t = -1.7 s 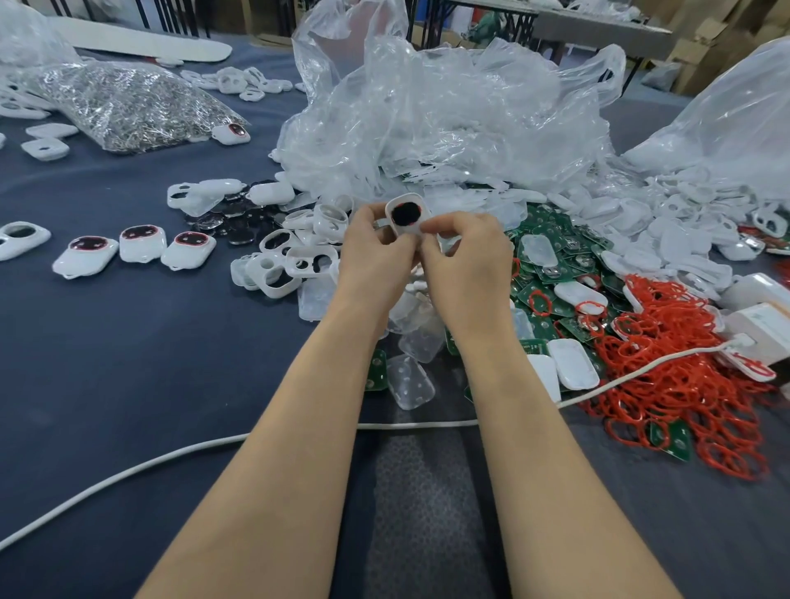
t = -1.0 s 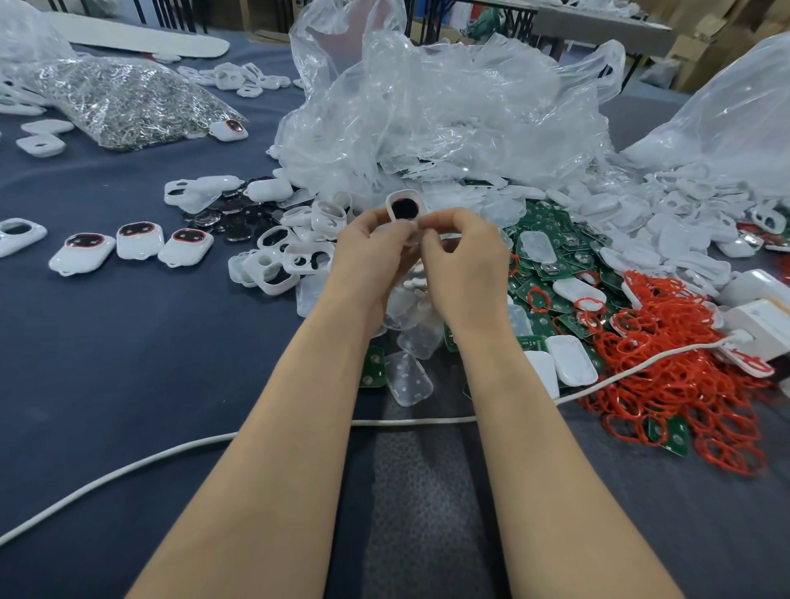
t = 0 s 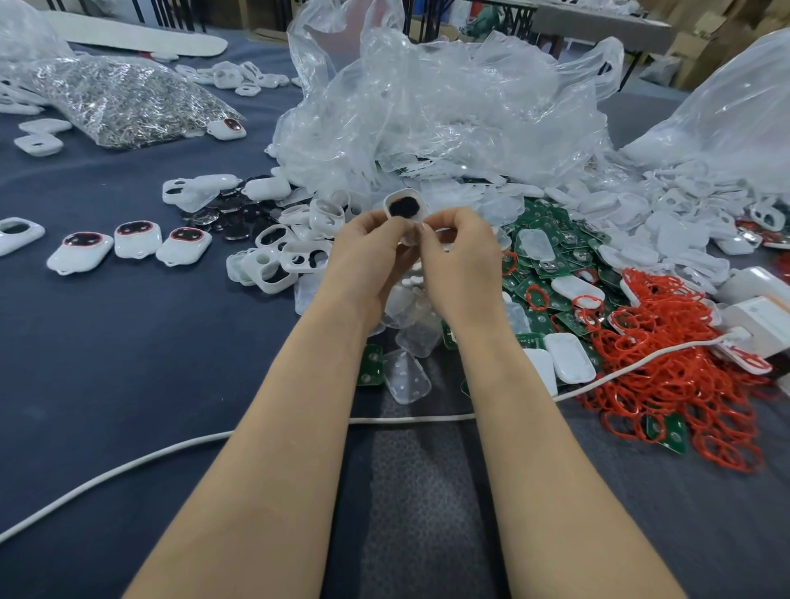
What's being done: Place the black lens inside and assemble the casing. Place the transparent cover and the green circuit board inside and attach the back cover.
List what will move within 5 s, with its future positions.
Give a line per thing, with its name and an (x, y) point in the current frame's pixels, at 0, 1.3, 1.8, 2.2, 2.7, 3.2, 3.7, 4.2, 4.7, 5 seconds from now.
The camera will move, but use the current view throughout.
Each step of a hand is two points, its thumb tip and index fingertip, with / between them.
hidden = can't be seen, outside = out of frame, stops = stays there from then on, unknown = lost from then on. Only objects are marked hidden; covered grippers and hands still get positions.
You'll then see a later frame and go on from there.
white front casing: (405, 211) (401, 218) (414, 213) (418, 213) (409, 213) (394, 216) (399, 217) (414, 220) (423, 229) (424, 228)
black oval lens: (404, 207) (401, 216) (413, 209) (414, 208) (405, 210) (388, 209) (394, 210) (410, 211) (420, 219) (420, 219)
transparent cover: hidden hidden hidden hidden hidden (466, 250) (473, 241) (456, 224) (465, 203) (479, 195)
left hand: (414, 229)/(414, 223) (401, 216)/(403, 212) (423, 221)/(417, 205) (424, 230)/(419, 203) (412, 224)/(413, 217) (393, 225)/(388, 211) (393, 213)/(392, 212) (400, 214)/(407, 213) (412, 224)/(419, 220) (406, 220)/(419, 220)
right hand: (421, 221)/(420, 223) (418, 225)/(417, 230) (429, 223)/(431, 225) (432, 221)/(435, 207) (422, 211)/(428, 213) (466, 247)/(472, 243) (472, 240)/(479, 237) (458, 212)/(459, 207) (480, 204)/(479, 206) (492, 195)/(492, 198)

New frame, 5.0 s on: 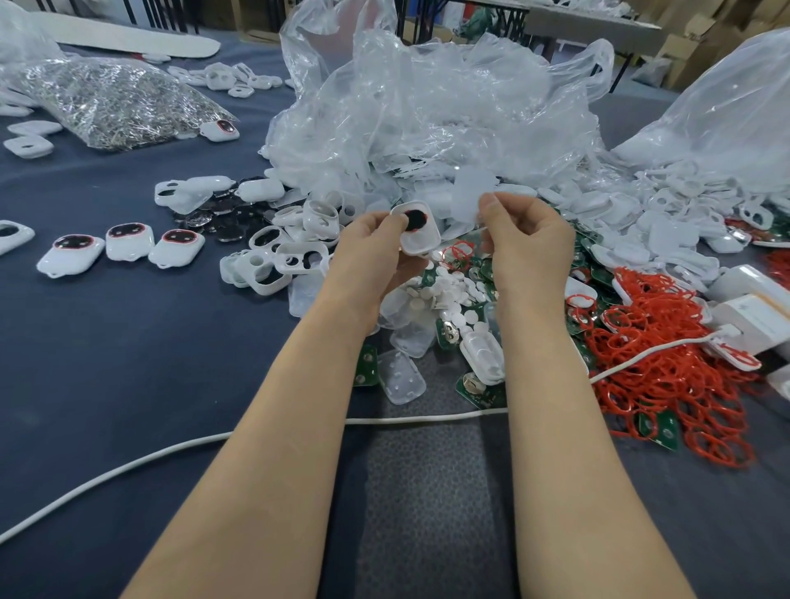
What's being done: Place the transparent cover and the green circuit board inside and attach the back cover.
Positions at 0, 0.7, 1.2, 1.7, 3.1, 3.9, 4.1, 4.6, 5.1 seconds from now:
white front casing: (417, 228) (416, 232) (412, 226) (401, 224) (413, 234) (414, 234) (412, 234) (412, 236) (421, 249)
black oval lens: (413, 220) (414, 222) (408, 219) (396, 216) (408, 225) (410, 226) (408, 227) (409, 229) hidden
transparent cover: (472, 195) (417, 231) (411, 224) (401, 224) (413, 234) (414, 234) (412, 234) (412, 235) (416, 248)
green circuit board: hidden hidden hidden hidden (452, 222) (466, 210) (466, 204) (452, 211) (434, 237)
left hand: (400, 221)/(412, 221) (403, 219)/(415, 222) (415, 235)/(414, 219) (399, 223)/(397, 215) (393, 218)/(409, 218) (384, 208)/(406, 219) (393, 214)/(408, 221) (417, 239)/(413, 218) (402, 228)/(425, 231)
right hand: (484, 195)/(485, 198) (429, 219)/(427, 227) (426, 218)/(440, 222) (459, 237)/(466, 250) (458, 228)/(462, 216) (464, 205)/(471, 197) (473, 204)/(471, 197) (464, 217)/(465, 191) (443, 223)/(434, 212)

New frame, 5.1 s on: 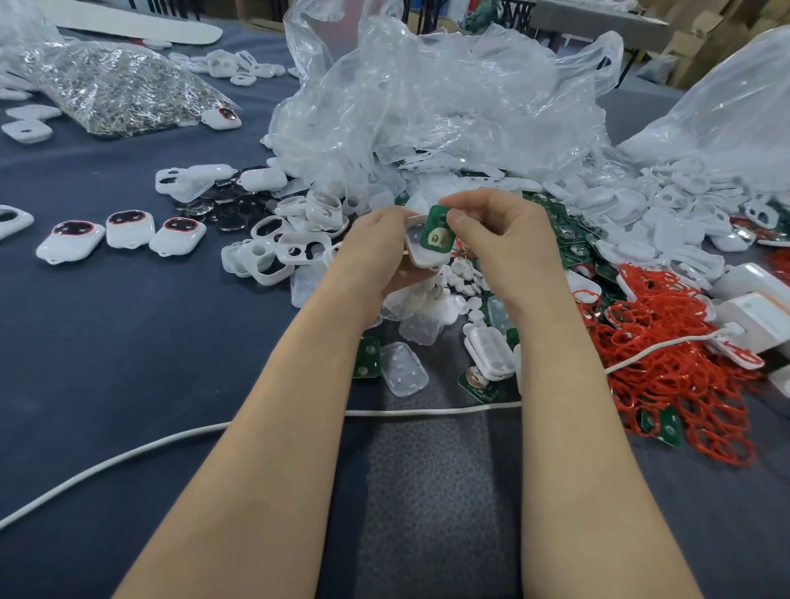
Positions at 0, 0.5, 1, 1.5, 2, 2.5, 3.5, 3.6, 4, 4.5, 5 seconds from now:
white front casing: (425, 242) (430, 249) (431, 251) (431, 251) (429, 247) (430, 244) (379, 207) (383, 209) (402, 220) (418, 230) (426, 237)
green circuit board: (438, 230) (431, 246) (432, 248) (432, 248) (428, 245) (430, 243) (379, 205) (383, 209) (401, 219) (417, 227) (426, 233)
white back cover: (490, 351) (490, 351) (490, 351) (490, 351) (490, 351) (490, 351) (491, 352) (482, 349) (462, 223) (455, 216) (460, 210)
left hand: (406, 220)/(429, 224) (407, 214)/(431, 231) (406, 211)/(431, 234) (407, 209)/(431, 232) (406, 207)/(434, 228) (429, 237)/(428, 223) (372, 203)/(374, 198) (378, 205)/(379, 199) (396, 216)/(397, 200) (401, 220)/(414, 213) (406, 227)/(418, 223)
right hand: (448, 216)/(439, 203) (438, 224)/(425, 217) (436, 228)/(426, 223) (436, 227)/(428, 223) (432, 225)/(432, 209) (445, 218)/(445, 220) (454, 350)/(476, 331) (455, 339)/(460, 323) (470, 210)/(473, 189) (462, 207)/(462, 189) (465, 196)/(469, 191)

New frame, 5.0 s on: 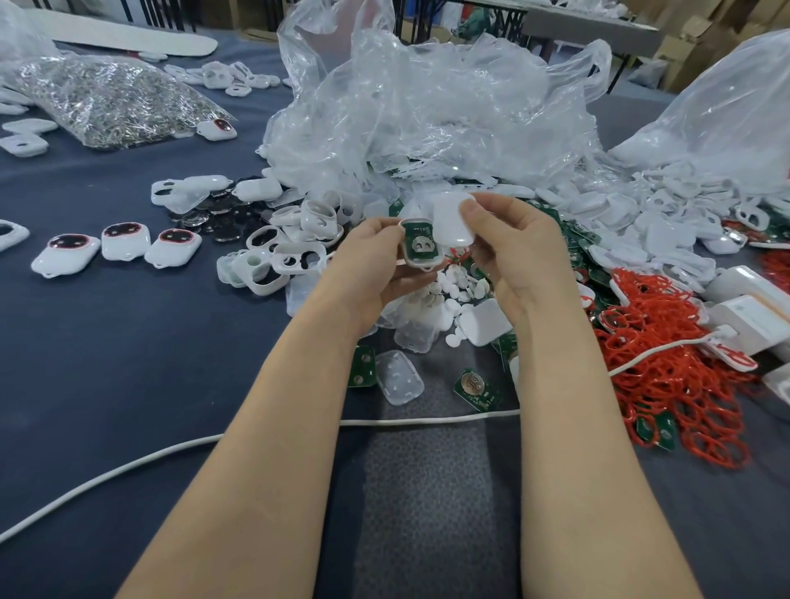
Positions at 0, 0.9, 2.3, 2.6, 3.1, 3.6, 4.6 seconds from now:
white front casing: (421, 245) (418, 239) (413, 247) (413, 246) (413, 247) (412, 240) (406, 235)
green circuit board: (421, 241) (416, 235) (412, 243) (412, 242) (412, 244) (412, 238) (406, 233)
white back cover: (453, 219) (462, 284) stops
white back cover: (485, 321) (485, 321) (485, 321) (485, 321) (485, 321) (485, 321) (472, 342)
left hand: (400, 235)/(413, 231) (411, 242)/(421, 228) (398, 246)/(421, 231) (399, 244)/(421, 231) (400, 245)/(422, 233) (406, 242)/(411, 221) (399, 235)/(401, 217)
right hand: (458, 204)/(462, 200) (425, 226)/(429, 219) (415, 244)/(416, 232) (418, 240)/(418, 232) (416, 246)/(417, 236) (446, 230)/(436, 227) (456, 334)/(476, 323)

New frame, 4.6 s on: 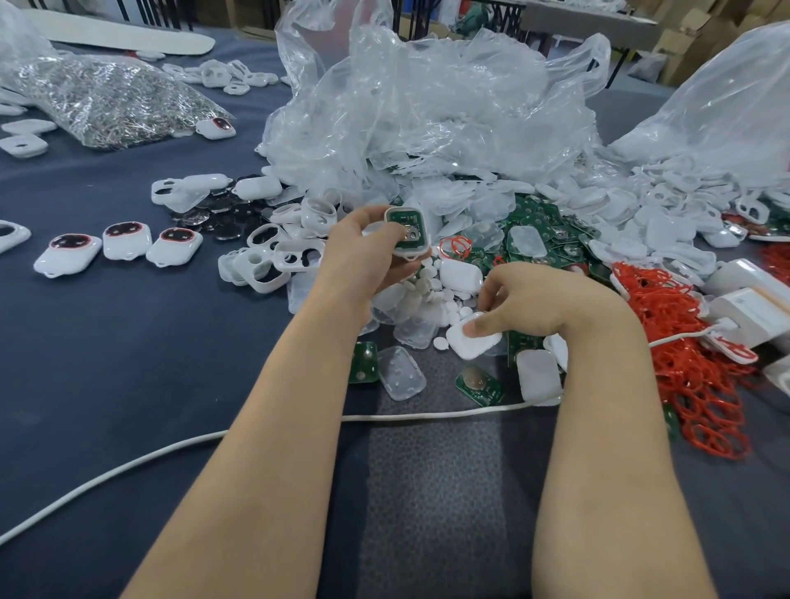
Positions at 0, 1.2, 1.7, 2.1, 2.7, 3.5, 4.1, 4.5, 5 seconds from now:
white front casing: (406, 231) (424, 245) (429, 251) (433, 253) (431, 244) (432, 241) (428, 221) stops
green circuit board: (406, 228) (419, 242) (418, 247) hidden hidden hidden hidden hidden hidden
white back cover: (474, 336) (442, 231) (435, 244) (435, 249) (432, 241) (432, 238) (428, 218) stops
left hand: (400, 231)/(402, 213) (405, 232)/(419, 227) (413, 232)/(430, 232) (413, 240)/(431, 236) (433, 234)/(435, 217) (437, 244)/(436, 214) (434, 233)/(420, 196) (432, 241)/(426, 198) (439, 227)/(429, 199)
right hand: (457, 329)/(477, 318) (455, 213)/(457, 207) (443, 218)/(439, 217) (442, 222)/(435, 226) (439, 218)/(431, 224) (439, 218)/(436, 221) (438, 205)/(427, 224) (442, 198)/(422, 212) (436, 200)/(419, 207)

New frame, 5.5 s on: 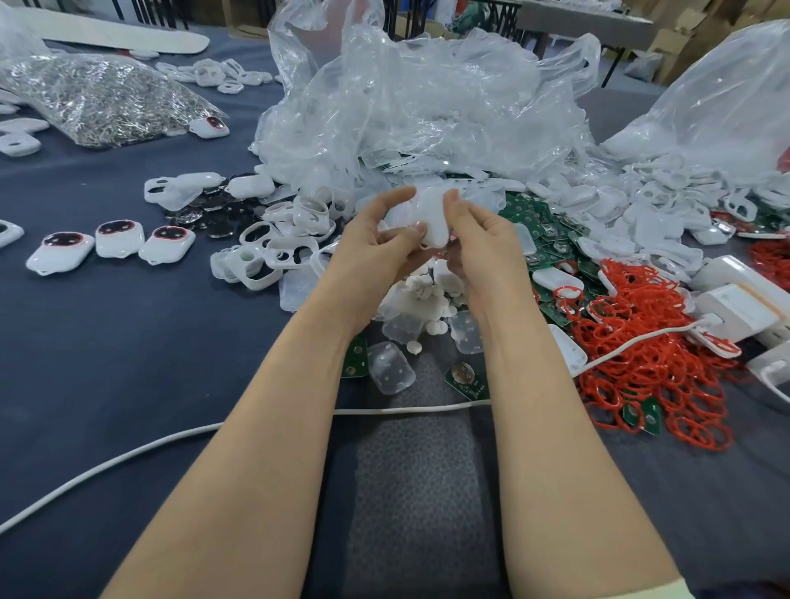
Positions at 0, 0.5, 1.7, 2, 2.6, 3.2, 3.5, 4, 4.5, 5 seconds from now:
white front casing: (430, 217) (420, 213) (404, 217) (418, 210) (408, 215) (418, 210) (420, 206) (414, 208) (424, 209) (415, 208)
white back cover: (430, 215) (420, 211) (404, 214) (418, 207) (408, 213) (418, 208) (419, 204) (414, 206) (424, 205) (415, 206)
left hand: (421, 227)/(421, 198) (409, 224)/(411, 207) (389, 192)/(411, 209) (420, 211)/(426, 215) (412, 214)/(408, 220) (410, 212)/(411, 211) (411, 217)/(411, 208) (406, 223)/(406, 199) (413, 211)/(407, 206) (403, 213)/(407, 213)
right hand: (445, 191)/(426, 206) (424, 207)/(413, 232) (411, 207)/(408, 190) (424, 202)/(441, 203) (416, 213)/(408, 209) (433, 201)/(423, 198) (426, 211)/(414, 216) (420, 202)/(424, 199) (427, 209)/(419, 205) (414, 222)/(411, 195)

